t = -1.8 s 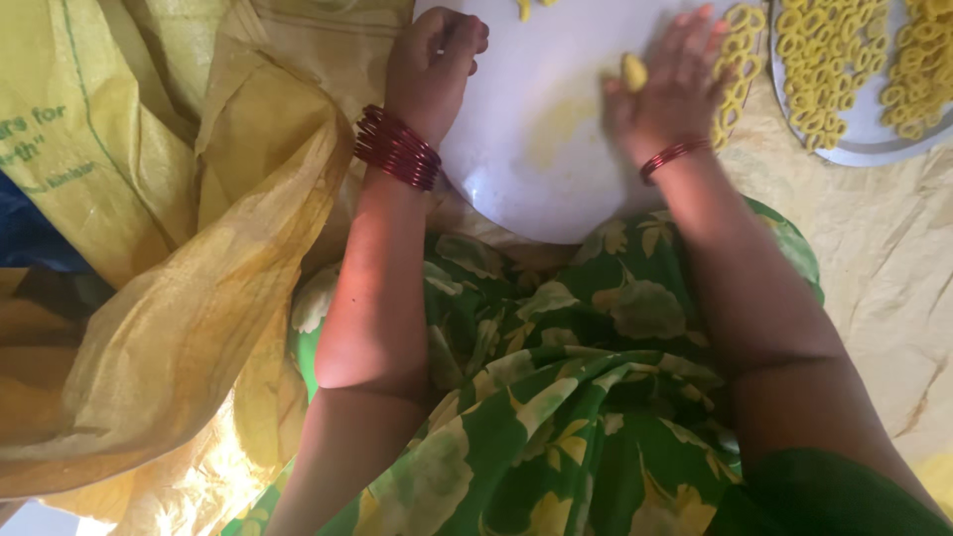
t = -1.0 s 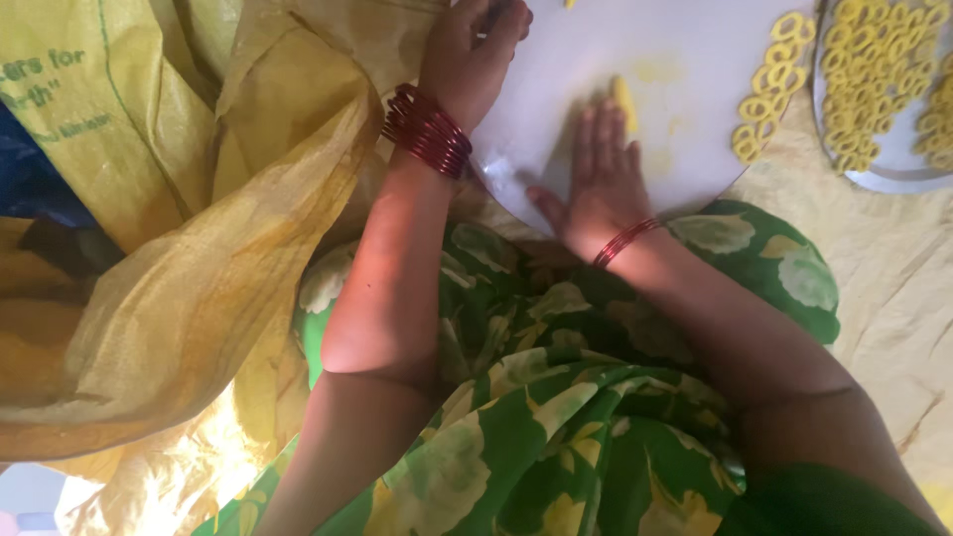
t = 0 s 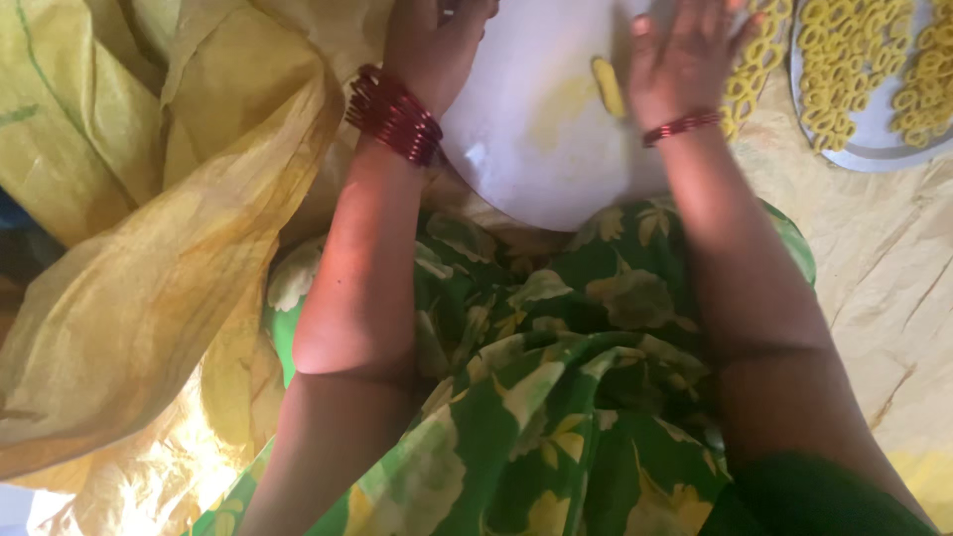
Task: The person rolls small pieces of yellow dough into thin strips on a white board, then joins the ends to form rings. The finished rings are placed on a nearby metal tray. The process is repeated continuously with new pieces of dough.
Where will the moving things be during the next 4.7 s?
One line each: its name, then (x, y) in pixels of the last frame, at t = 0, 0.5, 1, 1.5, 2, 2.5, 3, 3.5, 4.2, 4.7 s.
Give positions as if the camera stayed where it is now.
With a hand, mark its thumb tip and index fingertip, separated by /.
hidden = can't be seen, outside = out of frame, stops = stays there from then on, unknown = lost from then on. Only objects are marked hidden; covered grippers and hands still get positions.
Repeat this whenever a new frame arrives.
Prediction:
yellow dough strip: (608, 86) hidden hidden hidden hidden (665, 36) (601, 120) (612, 105) (646, 48) (582, 89)
left hand: outside/(484, 7) outside/(490, 2) outside/(489, 0) outside outside outside/(487, 3) outside outside/(454, 4) outside/(465, 2) outside/(447, 8)
right hand: (638, 29)/outside (578, 52)/outside (484, 134)/(529, 56) (637, 5)/outside (589, 48)/outside (687, 3)/outside (656, 141)/(679, 99) (566, 185)/(627, 127) (613, 80)/(697, 31) (558, 139)/(623, 66)

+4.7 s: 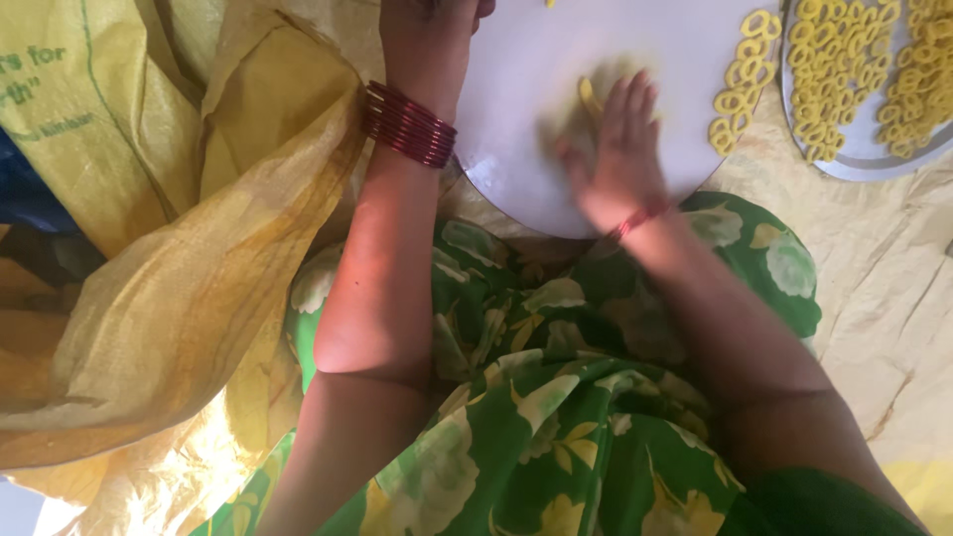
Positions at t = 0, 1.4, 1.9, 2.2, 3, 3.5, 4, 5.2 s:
yellow dough strip: (590, 98) (613, 66) (610, 53) (596, 75) (594, 91) (579, 95) (580, 85) (562, 114)
left hand: outside/(465, 18) outside outside outside/(470, 1) outside/(460, 11) outside/(458, 12) outside/(465, 6) outside/(467, 6)
right hand: (566, 145)/(629, 77) (574, 124)/(645, 65) (565, 117)/(637, 56) (534, 151)/(601, 90) (537, 172)/(597, 110) (515, 182)/(567, 121) (523, 166)/(587, 109) (507, 202)/(555, 134)

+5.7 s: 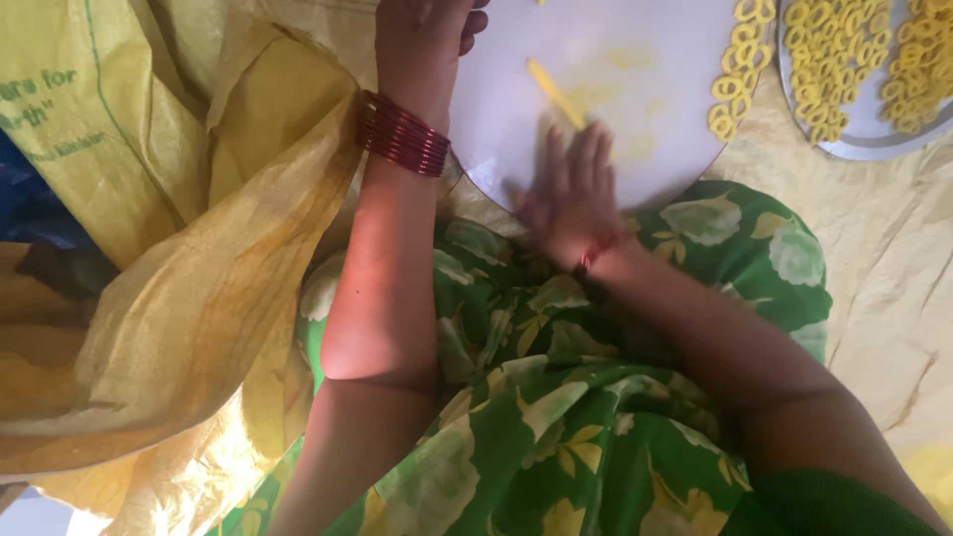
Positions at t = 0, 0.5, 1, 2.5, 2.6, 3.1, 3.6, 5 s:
yellow dough strip: (561, 100) (576, 50) (546, 107) (547, 27) (549, 39) (547, 122) (591, 124) (591, 124)
left hand: outside outside outside outside outside outside/(489, 7) (509, 79)/(513, 96) (526, 179)/(528, 145)
right hand: (519, 189)/(566, 124) (553, 102)/(615, 34) (494, 185)/(536, 112) (512, 99)/(558, 16) (506, 114)/(539, 32) (478, 211)/(509, 129) (682, 240)/(677, 183) (709, 163)/(688, 146)

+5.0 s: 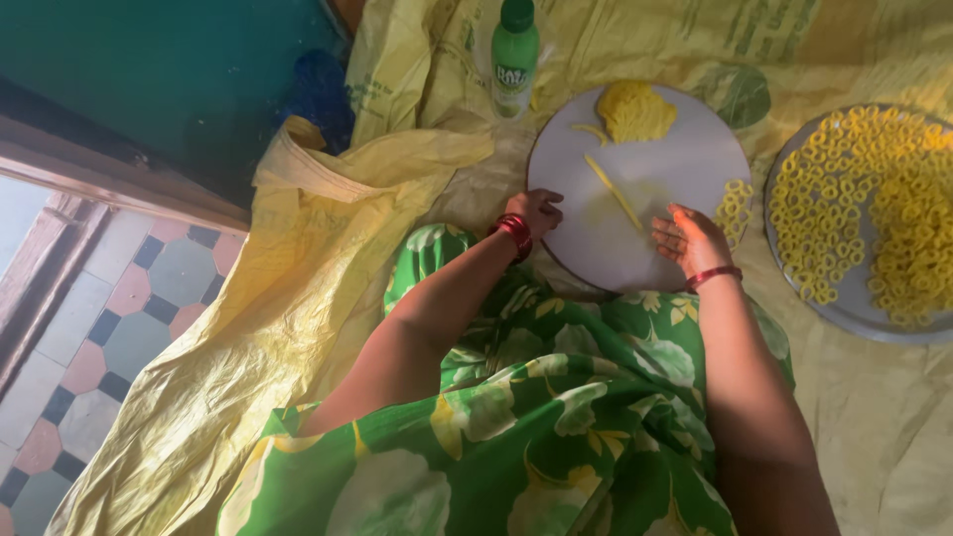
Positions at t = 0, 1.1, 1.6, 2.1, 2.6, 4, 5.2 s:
yellow dough strip: (614, 192) (614, 192) (584, 99) (600, 114) (590, 99) hidden (597, 126)
left hand: (556, 218)/(560, 198) (464, 205)/(457, 185) (461, 175)/(451, 174) (463, 161)/(449, 171) (462, 159)/(448, 171) (462, 158)/(447, 166) (462, 147)/(450, 159)
right hand: (681, 212)/(670, 208) (650, 133)/(644, 128) (613, 148)/(620, 132) (654, 130)/(656, 126) (600, 110)/(605, 104) (630, 74)/(651, 45) (561, 173)/(592, 132)

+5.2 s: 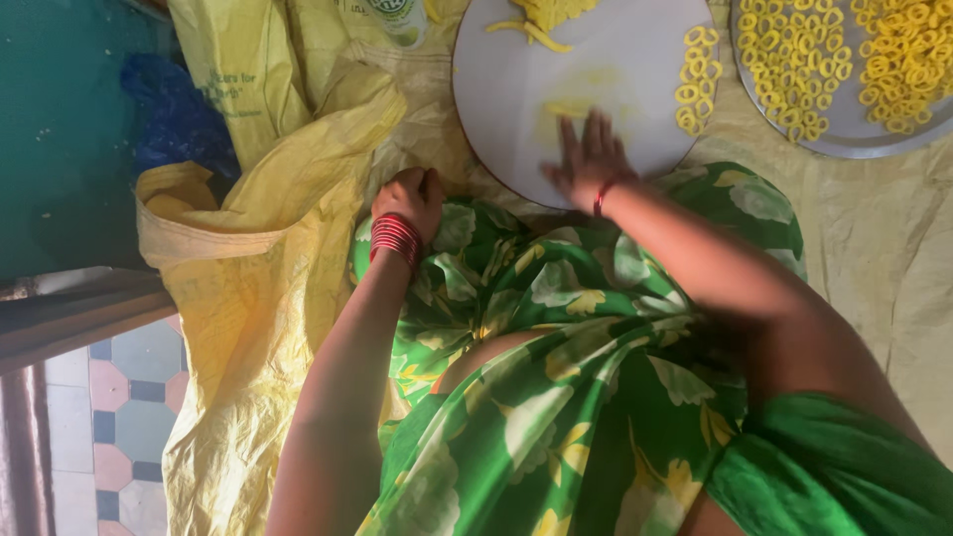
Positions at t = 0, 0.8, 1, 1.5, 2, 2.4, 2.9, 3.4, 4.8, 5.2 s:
yellow dough strip: (570, 110) (572, 146) (574, 139) (579, 149) (550, 118) (564, 112) (561, 115) (574, 88) (557, 112) (557, 85)
left hand: (435, 173)/(428, 187) (437, 170)/(427, 187) (437, 168)/(429, 184) (445, 139)/(436, 144) (474, 66)/(475, 66) (479, 32)/(481, 33) (484, 37)/(486, 37) stops
right hand: (545, 168)/(568, 117) (532, 198)/(546, 154) (528, 185)/(544, 136) (532, 201)/(540, 158) (514, 158)/(535, 110) (505, 169)/(531, 120) (503, 166)/(530, 122) (498, 129)/(520, 82) (519, 171)/(538, 130) (522, 120)/(543, 78)

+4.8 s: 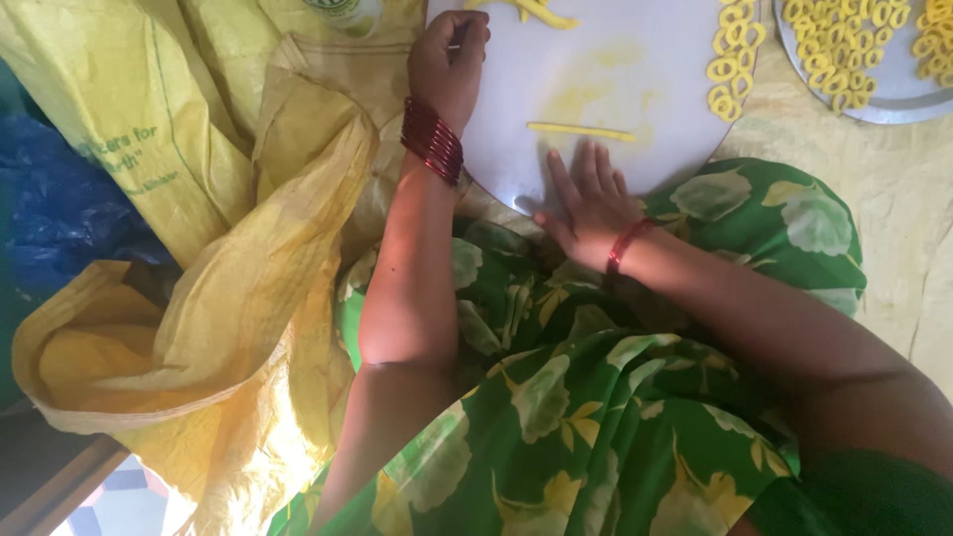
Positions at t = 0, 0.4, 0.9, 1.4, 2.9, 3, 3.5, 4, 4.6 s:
yellow dough strip: (582, 131) (580, 88) (575, 121) (576, 120) (575, 114) (577, 98) (575, 146) (569, 101) (564, 124)
left hand: (479, 27)/(482, 24) (478, 26)/(482, 22) (478, 25)/(482, 22) (479, 27)/(483, 24) (484, 28)/(486, 37) (484, 28)/(486, 35) (485, 28)/(488, 45) stops
right hand: (539, 214)/(555, 149) (536, 139)/(558, 72) (543, 192)/(571, 128) (539, 189)/(565, 126) (568, 149)/(605, 87) (570, 135)/(609, 70) (551, 237)/(571, 171) (552, 153)/(585, 86) (540, 168)/(572, 104)

